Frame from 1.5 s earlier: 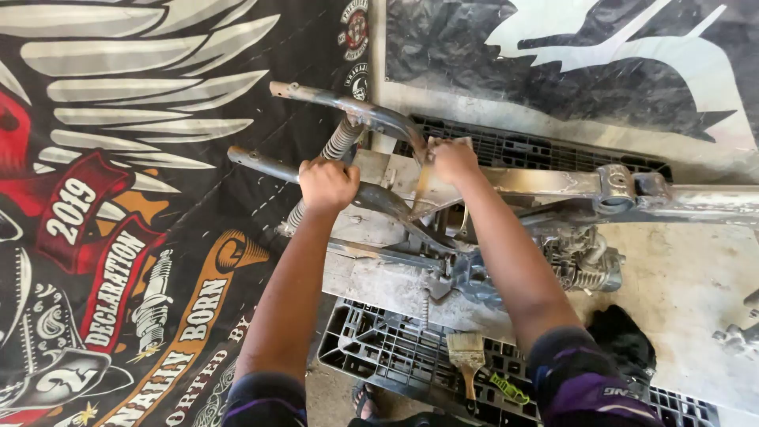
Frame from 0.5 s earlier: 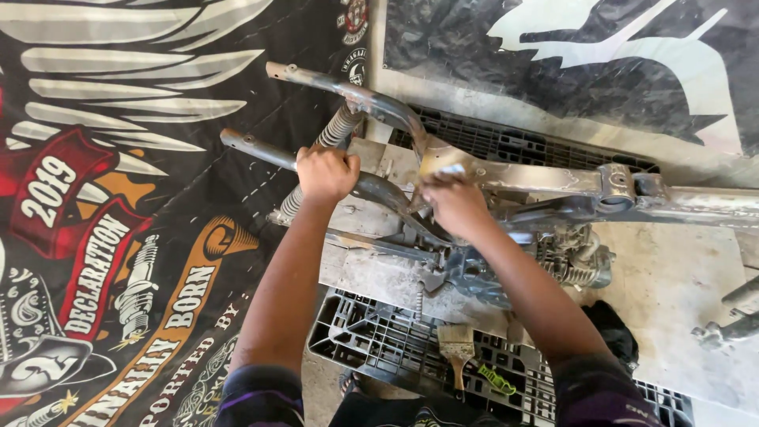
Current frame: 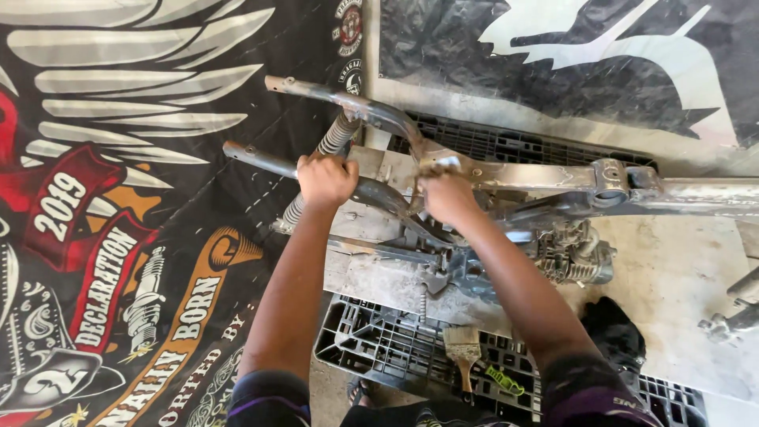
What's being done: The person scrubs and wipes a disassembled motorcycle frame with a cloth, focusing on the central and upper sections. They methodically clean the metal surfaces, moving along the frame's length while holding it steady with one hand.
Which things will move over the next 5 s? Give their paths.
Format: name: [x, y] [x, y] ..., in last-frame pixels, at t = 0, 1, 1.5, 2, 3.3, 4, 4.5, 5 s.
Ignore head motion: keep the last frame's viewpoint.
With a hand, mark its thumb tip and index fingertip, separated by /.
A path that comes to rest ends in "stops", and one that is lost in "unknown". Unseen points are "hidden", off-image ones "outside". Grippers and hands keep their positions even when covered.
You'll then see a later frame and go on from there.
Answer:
small pale scrubbing cloth: [444, 164] [452, 152] [437, 199] [445, 147] [446, 188] [458, 196] [429, 213] [466, 196]
right hand: [429, 203]/[428, 196] [429, 178]/[432, 168] [413, 223]/[410, 208] [423, 175]/[426, 169] [426, 214]/[422, 196] [439, 220]/[437, 198] [425, 230]/[423, 209] [460, 210]/[469, 194]

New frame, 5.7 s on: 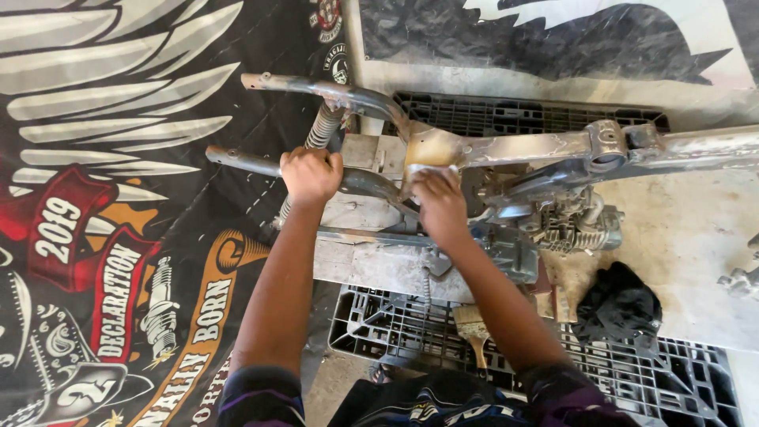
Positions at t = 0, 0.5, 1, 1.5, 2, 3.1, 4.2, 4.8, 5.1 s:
small pale scrubbing cloth: [432, 171] [443, 149] [436, 137] [434, 143] [431, 159] [543, 138] [454, 123] [506, 141] [460, 147]
left hand: [328, 156]/[327, 161] [329, 153]/[327, 160] [331, 155]/[330, 161] [332, 156]/[329, 161] [334, 156]/[332, 162] [338, 155]/[337, 162] [365, 159]/[360, 166] stops
right hand: [418, 186]/[412, 189] [432, 169]/[428, 171] [428, 167]/[423, 162] [427, 166]/[428, 171] [429, 193]/[420, 195] [520, 159]/[515, 151] [428, 136]/[428, 137] [496, 155]/[491, 149] [450, 161]/[448, 161]

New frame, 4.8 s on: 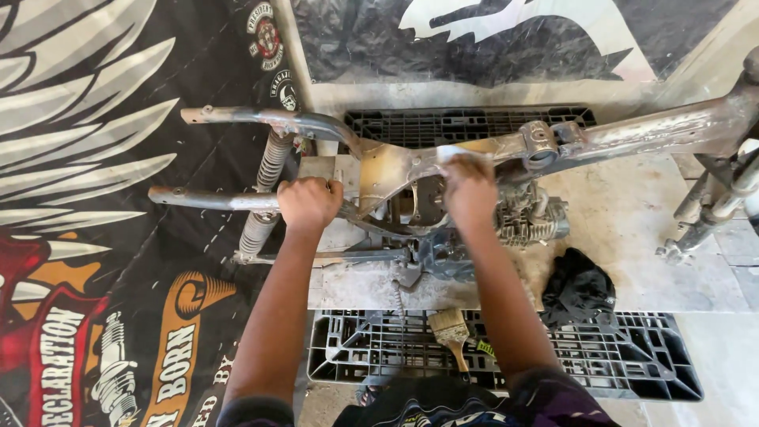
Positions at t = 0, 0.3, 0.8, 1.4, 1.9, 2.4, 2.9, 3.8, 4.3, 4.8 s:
small pale scrubbing cloth: [459, 154] [418, 165] [427, 163] [461, 162] [472, 152] [406, 177] [378, 188] [372, 171] [374, 139] [389, 144]
right hand: [452, 168]/[446, 164] [410, 179]/[408, 179] [413, 180]/[413, 180] [454, 174]/[455, 175] [470, 169]/[467, 165] [405, 198]/[400, 198] [362, 216]/[361, 217] [364, 196]/[362, 196] [362, 151]/[362, 154] [374, 162]/[378, 164]

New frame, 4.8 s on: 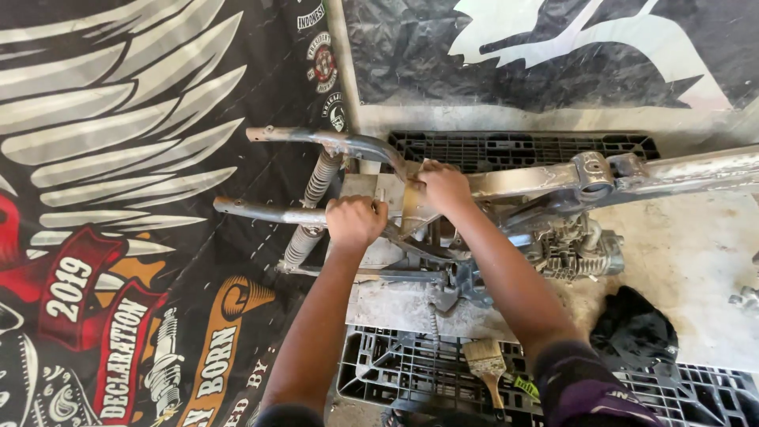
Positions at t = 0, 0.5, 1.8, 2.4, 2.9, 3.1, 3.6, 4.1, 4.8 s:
small pale scrubbing cloth: [432, 166] [430, 203] [405, 250] [400, 248] [397, 246] [417, 258] [408, 252] [404, 250] [435, 235]
right hand: [415, 182]/[420, 185] [416, 225]/[411, 225] [400, 267]/[386, 262] [406, 266]/[390, 261] [399, 264]/[388, 258] [417, 273]/[411, 268] [410, 269]/[401, 264] [405, 271]/[397, 266] [439, 247]/[434, 241]

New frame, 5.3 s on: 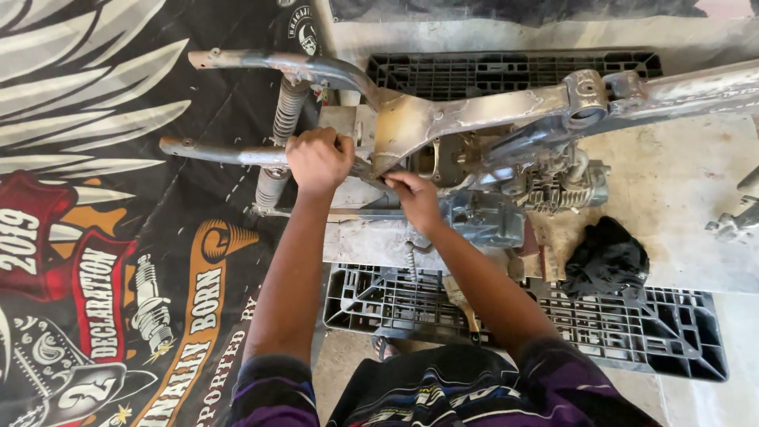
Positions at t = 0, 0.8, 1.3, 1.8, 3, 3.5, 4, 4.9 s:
small pale scrubbing cloth: [395, 177] [397, 177] [404, 180] [427, 177] [455, 176] [449, 148] hidden hidden
right hand: [389, 184]/[385, 178] [398, 182]/[381, 174] [411, 185]/[394, 179] [432, 196]/[417, 191] [450, 197]/[435, 184] [433, 175]/[441, 168] [433, 155]/[435, 147] [443, 159]/[431, 151]

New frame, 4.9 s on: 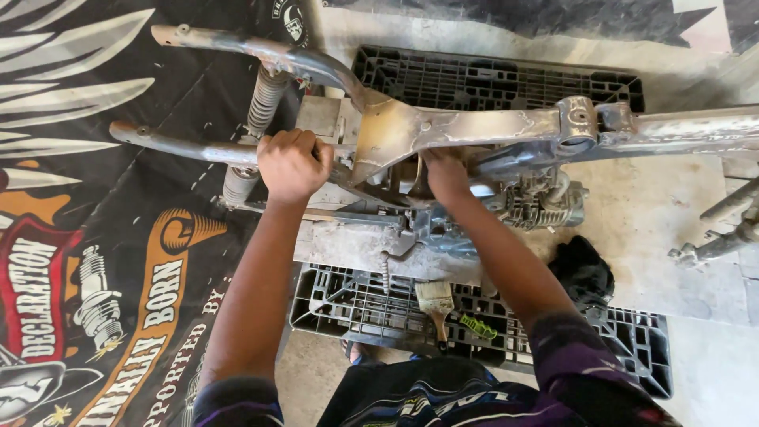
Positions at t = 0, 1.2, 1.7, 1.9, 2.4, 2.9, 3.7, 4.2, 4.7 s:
small pale scrubbing cloth: hidden [436, 152] [432, 183] [432, 181] [434, 176] [426, 177] [415, 186] [429, 193] [433, 155]
right hand: [429, 164]/[418, 153] [432, 167]/[414, 150] [429, 208]/[410, 194] [426, 162]/[414, 142] [431, 208]/[412, 188] [422, 208]/[402, 189] [418, 215]/[394, 197] [435, 219]/[421, 197] [409, 178]/[418, 154]

